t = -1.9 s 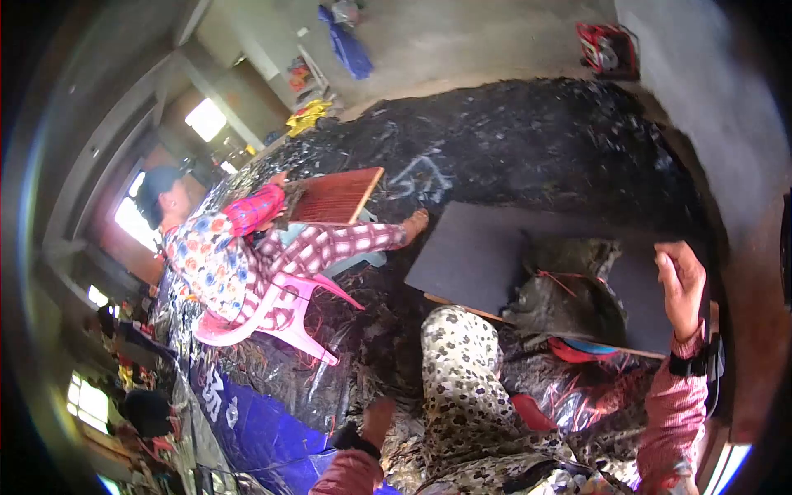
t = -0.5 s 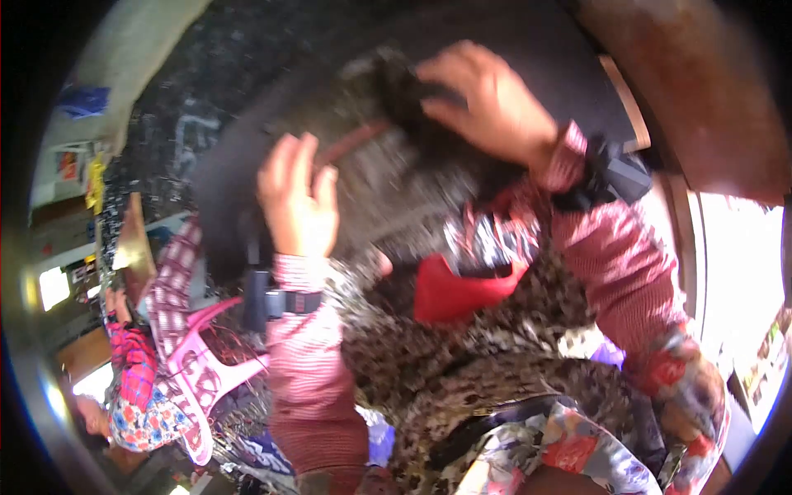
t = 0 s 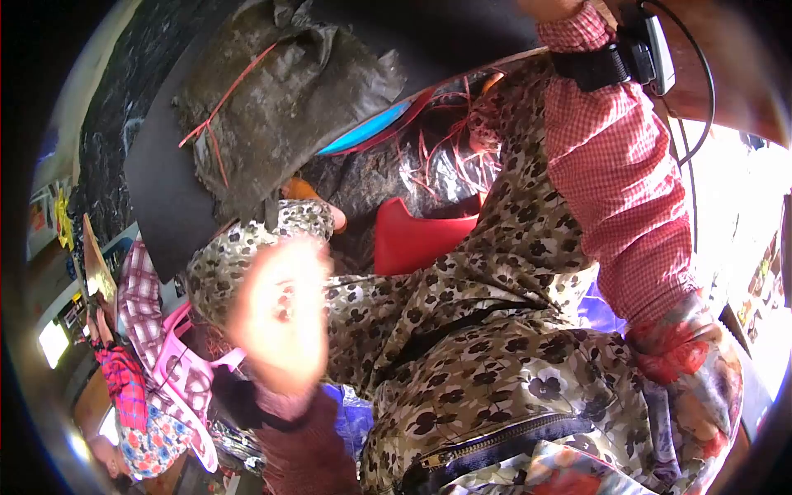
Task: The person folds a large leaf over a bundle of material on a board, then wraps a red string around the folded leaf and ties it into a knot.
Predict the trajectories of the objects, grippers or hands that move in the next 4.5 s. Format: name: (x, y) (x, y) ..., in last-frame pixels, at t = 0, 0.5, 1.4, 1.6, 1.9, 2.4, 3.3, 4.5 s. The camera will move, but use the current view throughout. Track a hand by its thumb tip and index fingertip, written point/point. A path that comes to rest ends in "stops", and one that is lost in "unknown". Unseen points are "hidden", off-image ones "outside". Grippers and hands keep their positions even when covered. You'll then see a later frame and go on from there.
left hand: (312, 268)/(303, 249) (436, 355)/(442, 327) (434, 327)/(431, 317) (431, 304)/(433, 282) (264, 254)/(265, 230) (186, 150)/(177, 133) (263, 112)/(243, 70) (218, 159)/(198, 124)
right hand: outside outside outside outside outside (280, 36)/(255, 12) (301, 5)/outside (309, 20)/(310, 10)

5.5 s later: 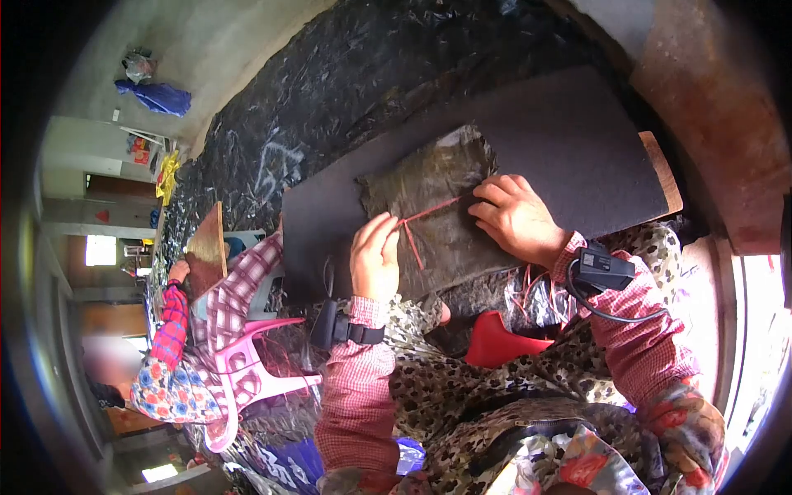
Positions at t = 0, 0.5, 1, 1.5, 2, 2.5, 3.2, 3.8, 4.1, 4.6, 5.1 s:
left hand: (392, 234)/(389, 220) (409, 295)/(404, 280) (416, 311)/(414, 298) (428, 297)/(422, 287) (399, 204)/(395, 181) (391, 222)/(380, 192) (401, 253)/(395, 255) (267, 458)/(265, 447) (404, 453)/(408, 449) (472, 442)/(471, 441) (483, 407)/(480, 410)
right hand: (483, 226)/(476, 211) (477, 239)/(468, 225) (452, 311)/(445, 294) (476, 276)/(471, 255) (489, 253)/(488, 240) (500, 211)/(498, 189) (515, 181)/(516, 168) (463, 293)/(428, 277) (461, 267)/(432, 255) (466, 254)/(443, 241) (472, 248)/(452, 229)

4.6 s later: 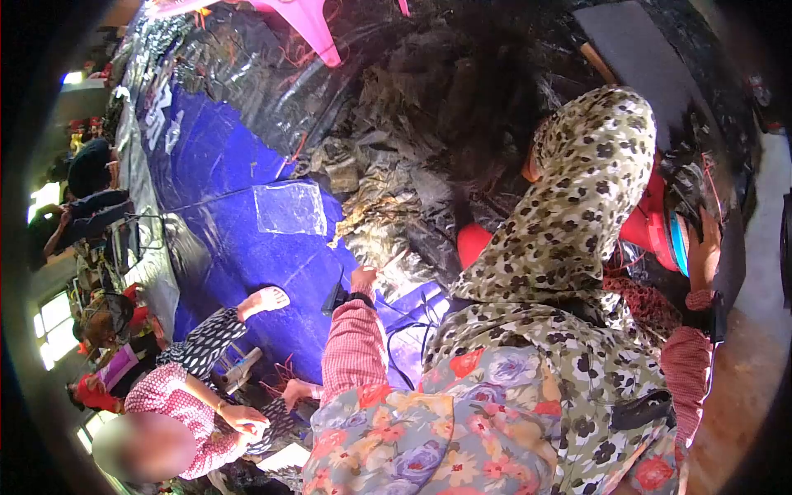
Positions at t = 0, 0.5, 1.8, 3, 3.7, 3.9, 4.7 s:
bundle of dark leaves: hidden (420, 248) (493, 89) (473, 78) (502, 89) stops
red string: hidden hidden (541, 103) (500, 104) (514, 88) (524, 87) hidden
left hand: (380, 276)/(379, 273) (429, 260)/(417, 258) (467, 131)/(465, 144) (436, 71)/(444, 76) (500, 101)/(503, 90) (513, 106)/(520, 98) (484, 117)/(491, 101)
right hand: (696, 226)/(703, 206) (700, 229)/(707, 210) (527, 98)/(517, 87) (509, 133)/(511, 121) (531, 105)/(524, 103) (536, 97)/(537, 90) (513, 130)/(521, 133)

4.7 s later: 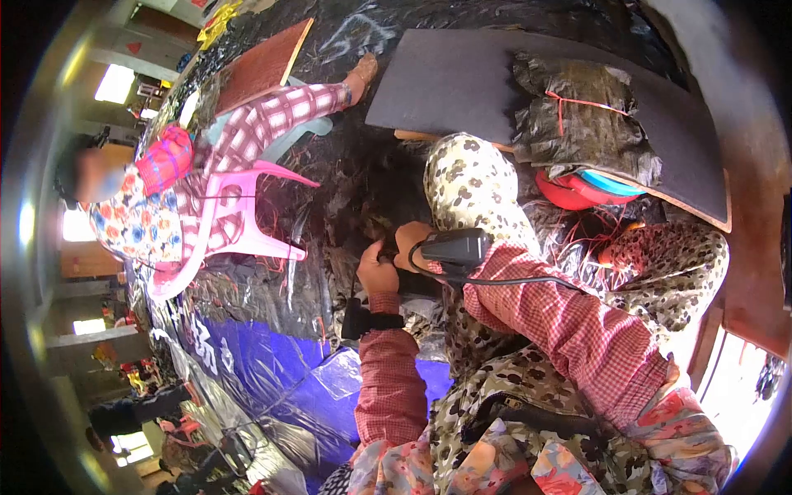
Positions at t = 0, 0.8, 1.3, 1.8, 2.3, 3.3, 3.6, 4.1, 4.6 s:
red string: hidden (385, 234) (370, 207) (407, 205) (369, 256) (750, 325) hidden hidden hidden
large dark leaf: hidden hidden hidden hidden hidden hidden hidden (347, 223) (328, 246)
left hand: (384, 255)/(380, 241) (384, 241)/(386, 237) (394, 238)/(394, 232) (395, 244)/(391, 237) (349, 239)/(355, 236) (432, 260)/(428, 256) (430, 249)/(424, 247) (308, 206)/(312, 210) (345, 169)/(331, 161)
right hand: (400, 254)/(410, 247) (390, 231)/(388, 228) (385, 215)/(384, 217) (395, 238)/(400, 233) (379, 210)/(381, 205) (749, 335)/(750, 322) (725, 320)/(730, 316) (697, 194)/(697, 182) (703, 189)/(704, 177)

